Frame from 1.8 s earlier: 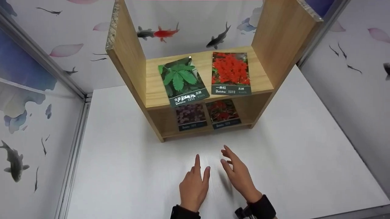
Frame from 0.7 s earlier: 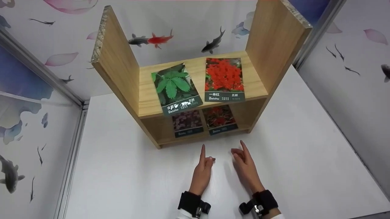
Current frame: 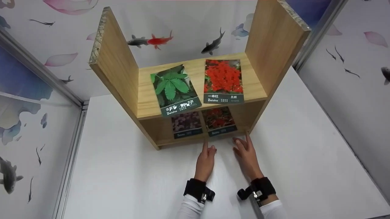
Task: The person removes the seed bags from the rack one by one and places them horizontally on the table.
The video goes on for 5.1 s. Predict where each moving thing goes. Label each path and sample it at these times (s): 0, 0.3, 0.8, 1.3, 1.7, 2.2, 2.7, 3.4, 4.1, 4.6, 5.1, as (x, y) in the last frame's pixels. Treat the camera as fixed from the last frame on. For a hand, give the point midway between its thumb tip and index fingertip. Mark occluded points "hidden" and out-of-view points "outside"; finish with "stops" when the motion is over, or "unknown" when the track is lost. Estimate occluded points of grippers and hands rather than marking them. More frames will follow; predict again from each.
white-topped seed bag with red flowers and green leaves: (217, 117) (217, 117) (217, 117) (221, 116) (222, 117) (224, 124) (223, 129) (225, 130) (216, 135) (200, 142) (185, 151)
left hand: (212, 142) (213, 139) (213, 132) (213, 127) (213, 129) (216, 136) (214, 141) (216, 142) (207, 150) (190, 159) (174, 166)
right hand: (244, 137) (244, 131) (239, 121) (238, 123) (237, 128) (241, 135) (240, 139) (243, 140) (234, 145) (219, 153) (205, 160)

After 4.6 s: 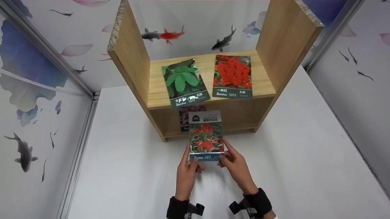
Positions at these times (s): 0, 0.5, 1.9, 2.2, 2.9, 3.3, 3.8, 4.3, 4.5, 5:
white-topped seed bag with red flowers and green leaves: (206, 135) (191, 143) (161, 160) (159, 162) stops
left hand: (196, 151) (180, 157) (153, 178) (149, 178) (149, 177) (149, 179) (150, 178) (149, 176) (148, 175) (144, 176)
right hand: (224, 147) (210, 153) (180, 167) (177, 170) (176, 170) (176, 170) (177, 169) (177, 168) (177, 168) (178, 164)

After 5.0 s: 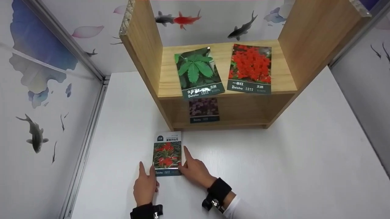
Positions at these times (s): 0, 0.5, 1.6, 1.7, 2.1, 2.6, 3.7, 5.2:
seed bag with purple flowers: (204, 106) (204, 106) (204, 106) (204, 106) (203, 106) (205, 106) (208, 120) (203, 137)
left hand: (151, 164) (171, 148) (194, 121) (194, 120) (196, 116) (196, 117) (198, 131) (191, 151)
right hand: (186, 156) (214, 142) (226, 123) (225, 121) (221, 115) (218, 118) (225, 129) (220, 149)

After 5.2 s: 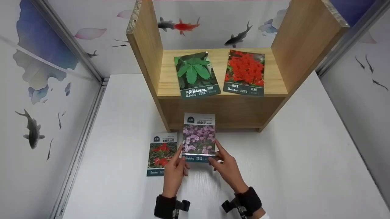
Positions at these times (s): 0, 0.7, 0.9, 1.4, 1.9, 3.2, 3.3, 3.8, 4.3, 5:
seed bag with purple flowers: (199, 137) (193, 150) stops
left hand: (186, 151) (181, 163) (181, 165) (182, 164) (183, 163) (183, 163) (183, 163) (183, 163) (188, 158) (209, 134)
right hand: (215, 149) (210, 159) (210, 160) (210, 162) (208, 164) (205, 165) (205, 165) (206, 160) (217, 151) (258, 128)

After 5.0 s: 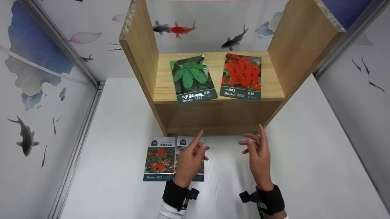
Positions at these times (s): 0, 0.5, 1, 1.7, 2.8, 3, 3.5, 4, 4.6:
seed bag with dense red salvia flowers: (241, 76) (241, 76) (241, 76) (241, 77) (246, 82) (247, 84) (246, 88) (246, 91) (239, 101)
left hand: (207, 139) (223, 117) (229, 98) (231, 87) (234, 93) (233, 95) (232, 99) (230, 104) (221, 116)
right hand: (255, 133) (270, 110) (267, 97) (265, 88) (268, 93) (268, 95) (268, 99) (270, 105) (262, 115)

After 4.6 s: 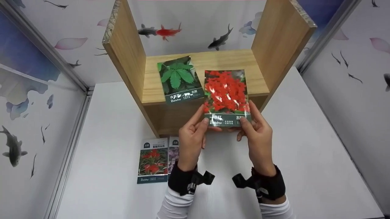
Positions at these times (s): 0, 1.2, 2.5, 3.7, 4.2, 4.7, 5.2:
seed bag with dense red salvia flowers: (227, 98) (214, 115) (210, 129) (213, 145) (212, 150) (214, 155) (214, 157)
left hand: (208, 113) (195, 133) (193, 147) (201, 159) (201, 162) (203, 166) (204, 168)
right hand: (248, 110) (236, 128) (230, 141) (229, 156) (227, 160) (228, 164) (227, 166)

